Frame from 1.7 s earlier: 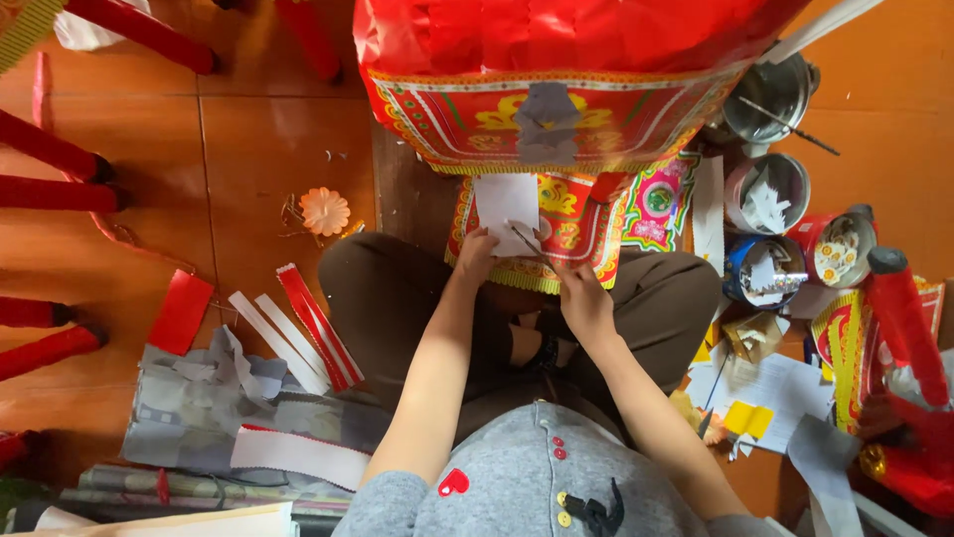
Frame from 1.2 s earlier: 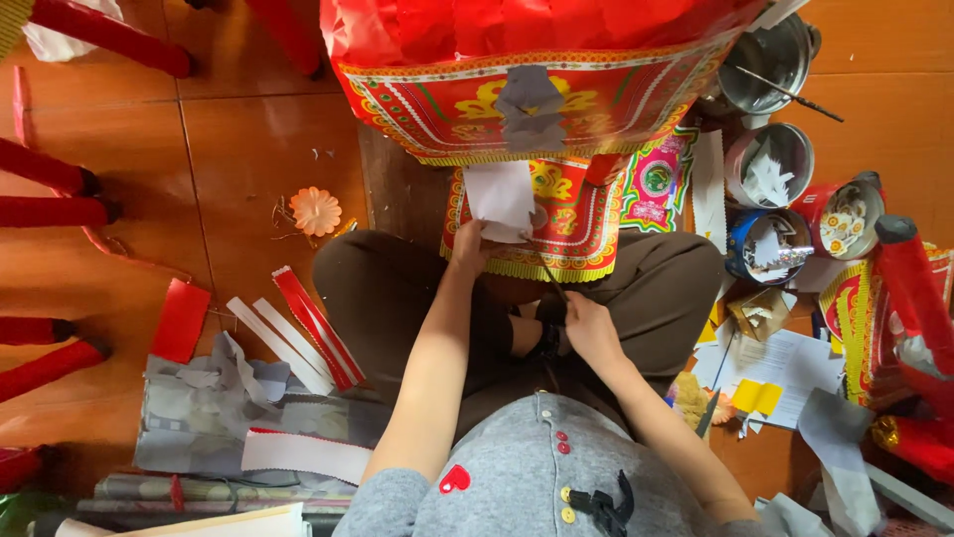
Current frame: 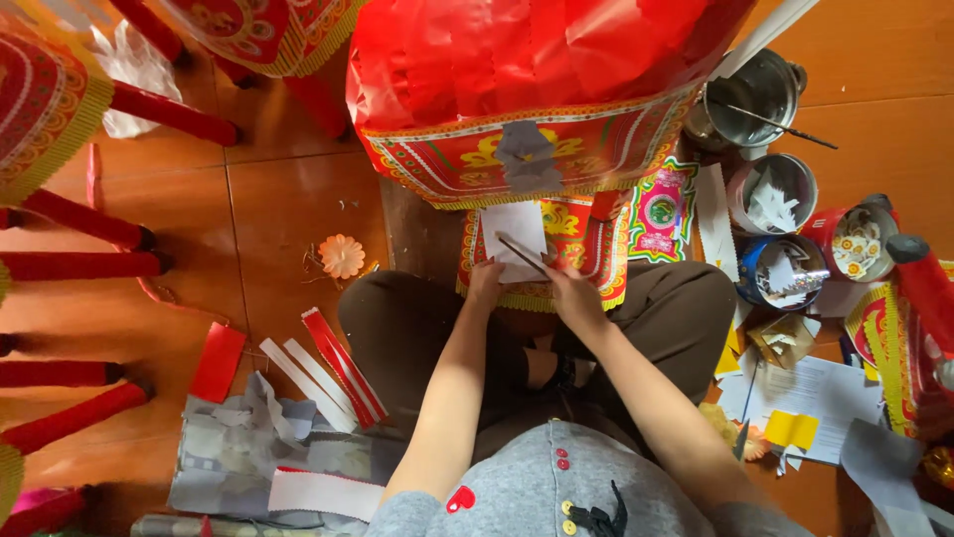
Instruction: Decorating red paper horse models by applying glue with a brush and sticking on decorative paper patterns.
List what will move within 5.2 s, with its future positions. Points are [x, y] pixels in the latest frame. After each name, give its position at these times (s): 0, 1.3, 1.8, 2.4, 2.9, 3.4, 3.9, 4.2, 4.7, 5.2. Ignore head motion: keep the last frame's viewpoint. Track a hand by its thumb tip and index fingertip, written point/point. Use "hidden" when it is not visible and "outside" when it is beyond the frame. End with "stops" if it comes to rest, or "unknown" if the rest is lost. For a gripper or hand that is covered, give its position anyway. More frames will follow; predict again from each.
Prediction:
green-edged pink paper pattern with white back: [514, 239] [506, 261] [505, 283] [542, 291] [545, 312] [491, 267] [448, 68] [466, 50] [472, 59] [478, 88]
thin glue brush: [526, 255] [558, 320] hidden hidden hidden hidden hidden hidden hidden hidden
left hand: [507, 260]/[502, 258] [505, 272]/[505, 258] [506, 308]/[510, 293] [535, 330]/[545, 314] [513, 355]/[505, 324] [462, 297]/[463, 288] [393, 65]/[348, 13] [415, 51]/[415, 2] [439, 55]/[430, 21] [495, 141]/[437, 36]
right hand: [555, 285]/[542, 267] [560, 313]/[551, 289] unknown

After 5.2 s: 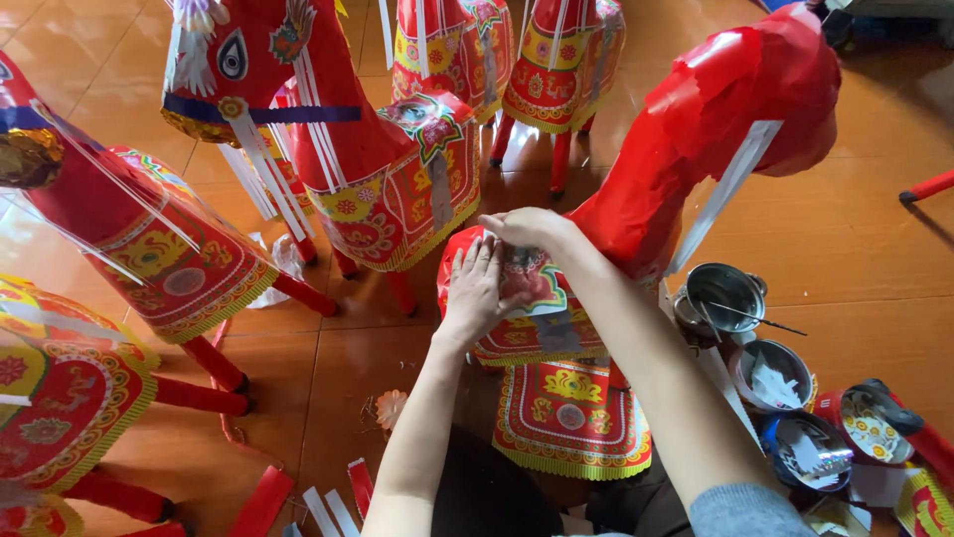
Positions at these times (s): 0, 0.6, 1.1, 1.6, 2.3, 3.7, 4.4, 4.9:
left hand: [532, 298]/[499, 243] [524, 311]/[500, 244] [489, 259]/[484, 228] [470, 230]/[471, 224] [469, 225]/[460, 231] [529, 441]/[533, 437] [533, 448]/[536, 443] [534, 458]/[540, 453]
right hand: [478, 217]/[486, 224] [535, 298]/[534, 242] [598, 397]/[588, 385] [687, 470]/[683, 459] [687, 467]/[684, 458] [785, 491]/[781, 495] [829, 469]/[820, 470] [769, 406]/[754, 392]

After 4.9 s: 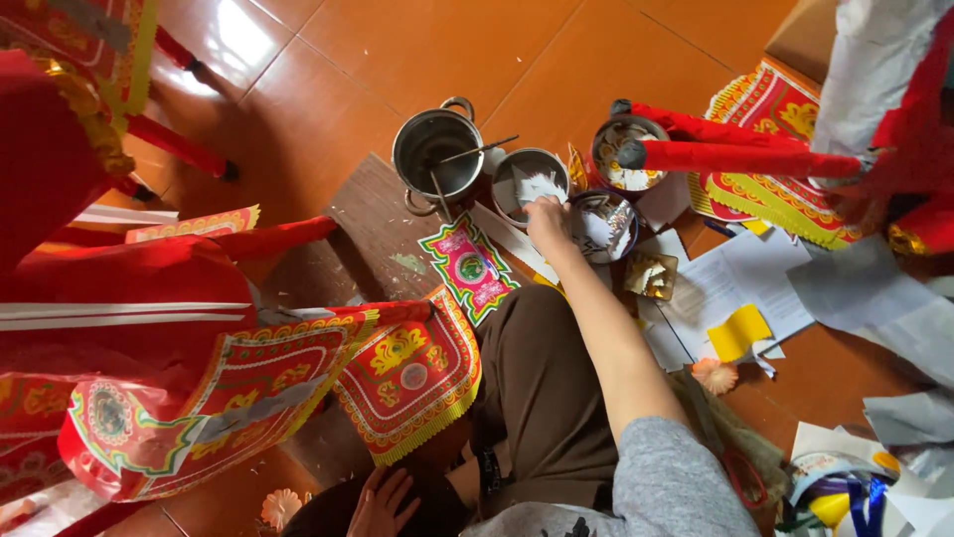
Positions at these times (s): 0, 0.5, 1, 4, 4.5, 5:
colorful feather-shaped paper cutout: hidden hidden [610, 227] hidden hidden [353, 435]
right hand: [541, 218]/[525, 213] [543, 228]/[534, 217] [591, 236]/[603, 220] [366, 418]/[360, 399] [358, 464]/[343, 435] [347, 470]/[350, 473]

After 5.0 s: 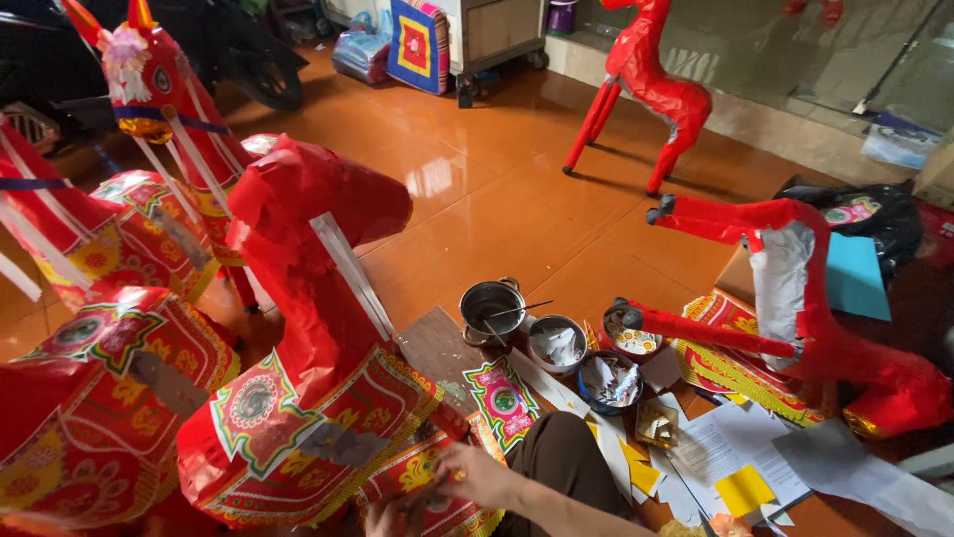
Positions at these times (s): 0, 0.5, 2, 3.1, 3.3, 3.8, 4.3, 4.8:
colorful feather-shaped paper cutout: [425, 489] [392, 435] [312, 219] stops
left hand: [418, 505]/[425, 502] [383, 452]/[378, 450] [294, 216]/[197, 169] [125, 491]/[146, 461] outside outside outside outside
right hand: [437, 490]/[438, 496] [410, 422]/[409, 421] [319, 212]/[349, 130] [385, 251]/[336, 236] [408, 250]/[341, 244] [492, 329]/[479, 318] [486, 346]/[489, 328] [436, 413]/[418, 369]

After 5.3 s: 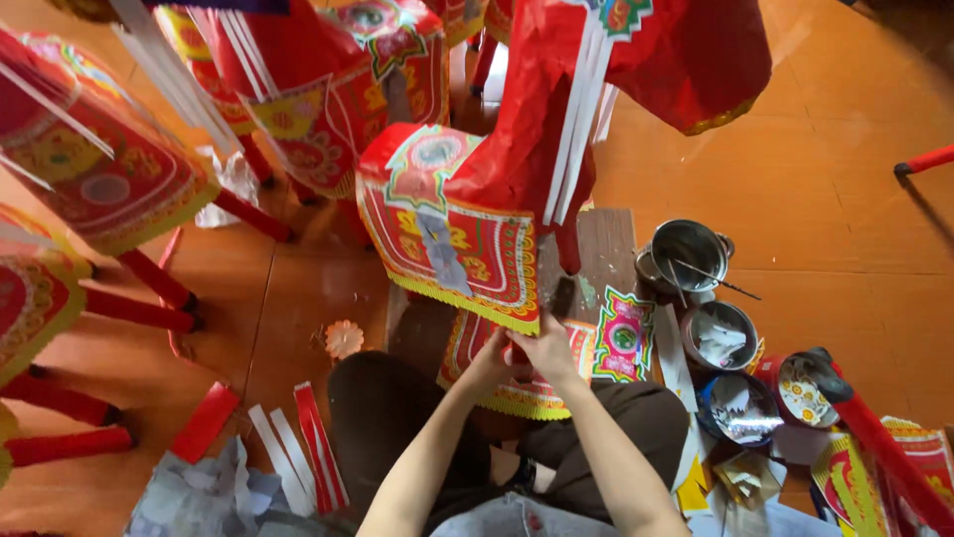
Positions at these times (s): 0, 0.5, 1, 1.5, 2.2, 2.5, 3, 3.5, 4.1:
red paper horse model: [470, 194] [443, 229] [522, 120] [529, 108] [556, 116] stops
green-edged pink paper pattern with white back: [434, 154] [393, 187] [492, 47] hidden hidden hidden hidden hidden hidden
colorful feather-shaped paper cutout: [614, 12] [441, 105] outside hidden hidden hidden hidden hidden hidden
left hand: [532, 372]/[517, 330] [505, 398]/[488, 365] [460, 271]/[450, 245] [455, 263]/[450, 240] [441, 335]/[441, 332] [445, 339]/[444, 333] [465, 314]/[465, 304] [578, 160]/[576, 137] [570, 138]/[567, 125]
right hand: [499, 336]/[518, 308] [542, 299]/[552, 258] [552, 250]/[570, 236] [553, 241]/[571, 230] [544, 369]/[545, 366] [556, 370]/[558, 376] [626, 359]/[626, 349] [632, 162]/[635, 154] [601, 163]/[621, 170]

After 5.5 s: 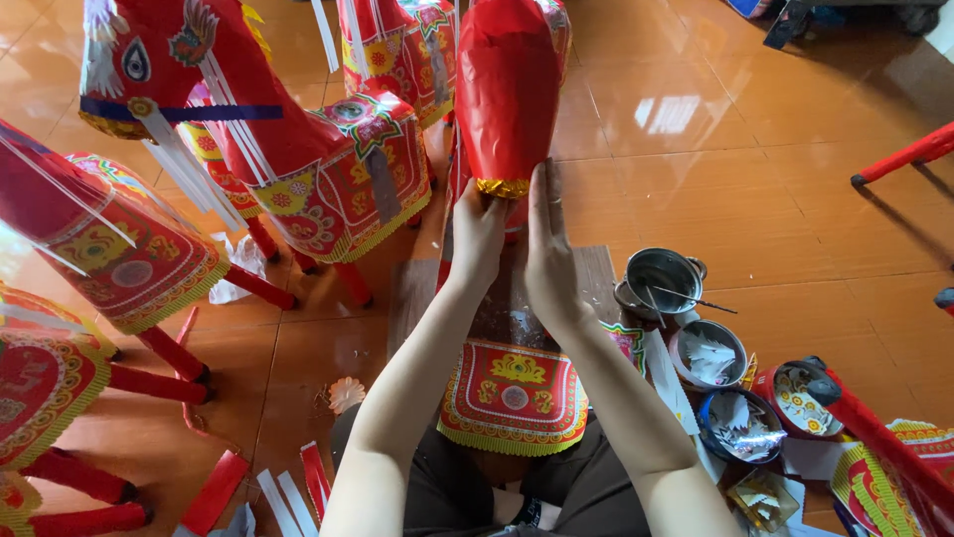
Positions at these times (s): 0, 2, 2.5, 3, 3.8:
yellow patterned paper with white back: hidden outside [897, 524] outside [495, 377]
right hand: [546, 233]/[536, 165] [876, 529]/[867, 534] [884, 522]/[871, 514] outside [477, 411]/[457, 404]

